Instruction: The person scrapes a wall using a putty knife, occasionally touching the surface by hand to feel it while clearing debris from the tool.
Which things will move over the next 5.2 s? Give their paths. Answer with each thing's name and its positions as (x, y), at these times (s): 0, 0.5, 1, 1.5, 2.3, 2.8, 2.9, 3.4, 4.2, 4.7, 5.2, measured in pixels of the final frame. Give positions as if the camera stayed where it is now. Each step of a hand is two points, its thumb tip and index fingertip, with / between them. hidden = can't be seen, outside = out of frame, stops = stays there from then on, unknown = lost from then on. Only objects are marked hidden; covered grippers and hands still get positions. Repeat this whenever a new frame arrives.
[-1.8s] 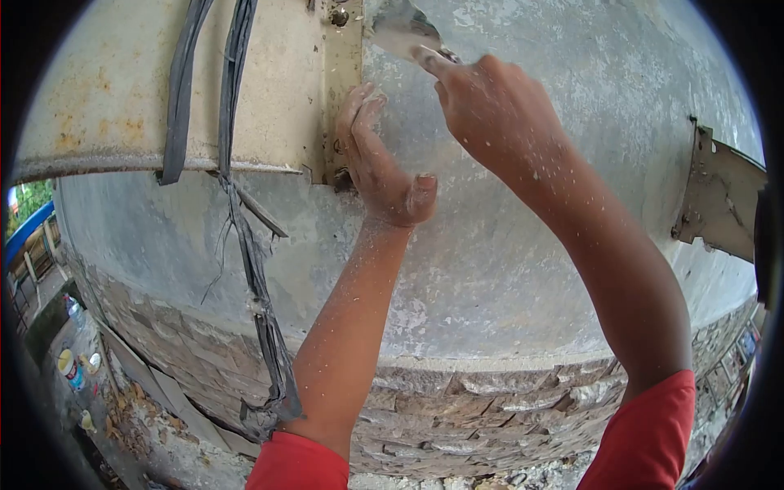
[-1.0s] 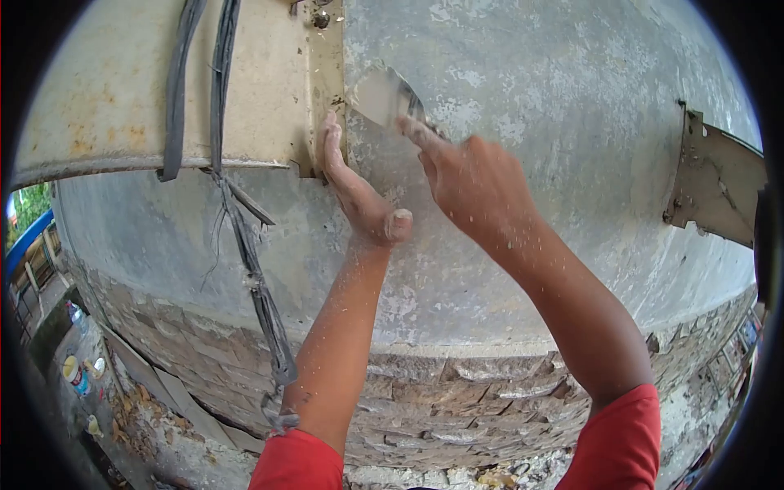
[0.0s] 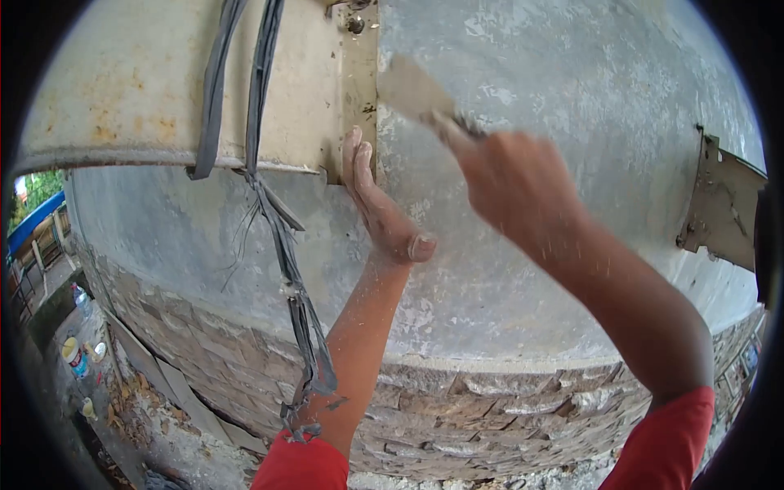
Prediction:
metal putty knife with dark red handle: (436, 110) (439, 172) (452, 66) (427, 97) (428, 142) (417, 167) (432, 177) (426, 134) (472, 62) outside (536, 8)
left hand: (440, 246)/(361, 142) (436, 245)/(358, 141) (450, 244)/(371, 138) (439, 243)/(363, 139) (432, 258)/(358, 148) (441, 267)/(358, 173) (429, 278)/(355, 176) (436, 278)/(365, 172) (465, 257)/(409, 165) (478, 251)/(424, 166) (486, 245)/(438, 164)
right hand: (476, 149)/(461, 126) (486, 195)/(461, 169) (499, 105)/(473, 87) (480, 114)/(473, 102) (480, 160)/(483, 164) (467, 192)/(481, 197) (486, 209)/(497, 211) (456, 126)/(459, 129) (498, 87)/(485, 70) (464, 32)/(461, 32) (550, 22)/(546, 32)

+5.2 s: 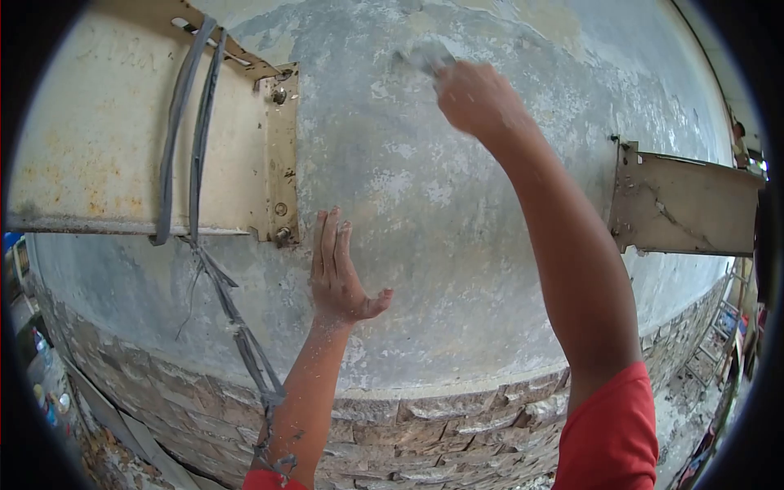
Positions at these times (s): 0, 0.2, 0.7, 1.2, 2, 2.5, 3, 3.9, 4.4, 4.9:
metal putty knife with dark red handle: (435, 64) (432, 33) (481, 309) (558, 189) (548, 309) (590, 338) (650, 279) (676, 256) (686, 256) (693, 251)
left hand: (391, 283)/(346, 219) (387, 281)/(344, 220) (473, 371)/(480, 362) (561, 203)/(557, 229) (552, 326)/(548, 349) (593, 350)/(585, 369) (651, 286)/(647, 302) (677, 263)/(675, 277) (688, 262)/(686, 273) (697, 254)/(692, 266)
right hand: (446, 75)/(444, 84) (448, 55)/(448, 60) (480, 335)/(484, 309) (549, 285)/(561, 256) (561, 346)/(573, 314) (624, 408)/(622, 400) (666, 388)/(663, 383) (685, 262)/(692, 247) (684, 243)/(690, 229) (697, 275)/(697, 258)

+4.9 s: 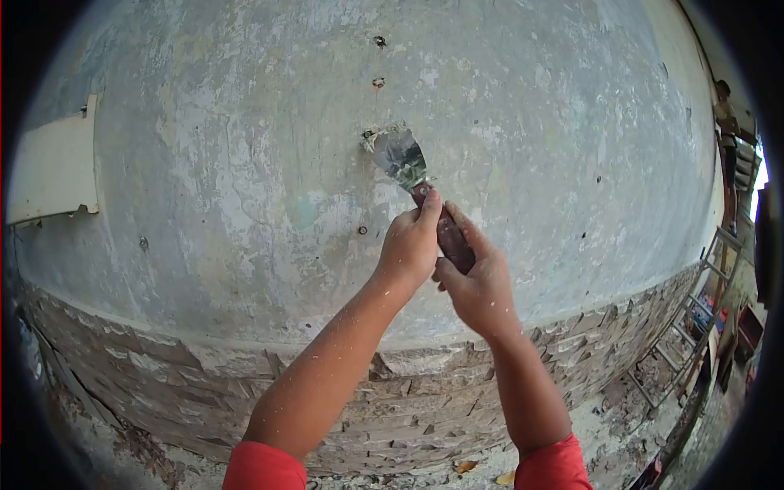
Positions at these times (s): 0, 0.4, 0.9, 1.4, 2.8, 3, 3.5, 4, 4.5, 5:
metal putty knife with dark red handle: (414, 179) (451, 163) (439, 96) (427, 93) (538, 148) (570, 140) (620, 175) (631, 199) (642, 188) (656, 197)
left hand: (432, 187)/(443, 230) (393, 114)/(367, 133) (382, 101)/(358, 39) unknown
right hand: (441, 259)/(452, 204) (464, 222)/(479, 176) (453, 143)/(455, 108) (446, 134)/(445, 103) (542, 195)/(545, 159) (580, 182)/(573, 148) (625, 198)/(623, 179) (636, 220)/(636, 204) (645, 211)/(644, 196) (658, 217)/(657, 201)

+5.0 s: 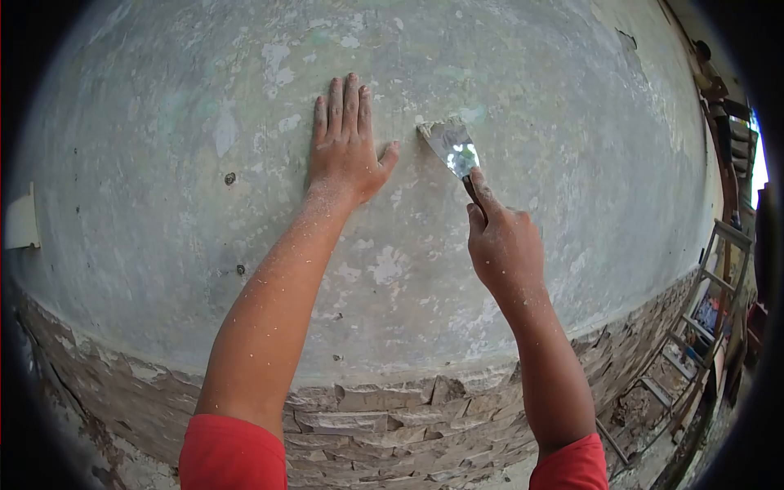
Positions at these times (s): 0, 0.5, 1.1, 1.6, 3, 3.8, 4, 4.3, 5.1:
metal putty knife with dark red handle: (463, 165) (492, 182) (549, 189) (584, 252) (629, 207) (609, 196) (625, 189) (627, 163) (625, 164)
left hand: (389, 138)/(360, 84) (420, 118)/(398, 67) (461, 148)/(456, 102) (567, 281)/(545, 279) (632, 218)/(625, 229) (615, 213)/(600, 220) (629, 206)/(620, 187) (630, 181)/(621, 161) (629, 184)/(615, 169)
right hand: (475, 212)/(476, 175) (501, 224)/(502, 186) (554, 229)/(556, 196) (588, 282)/(587, 256) (636, 182)/(642, 167) stops

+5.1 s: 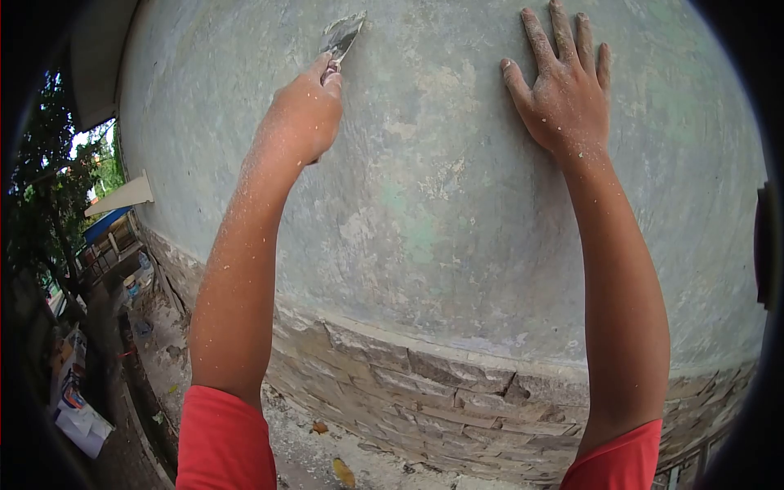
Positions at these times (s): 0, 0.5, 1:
metal putty knife with dark red handle: (336, 51) (322, 34) (270, 15)
left hand: (331, 86)/(320, 76) (321, 62)/(312, 45) (269, 41)/(273, 33)
right hand: (513, 63)/(540, 11) (514, 70)/(526, 17) (380, 80)/(397, 23)

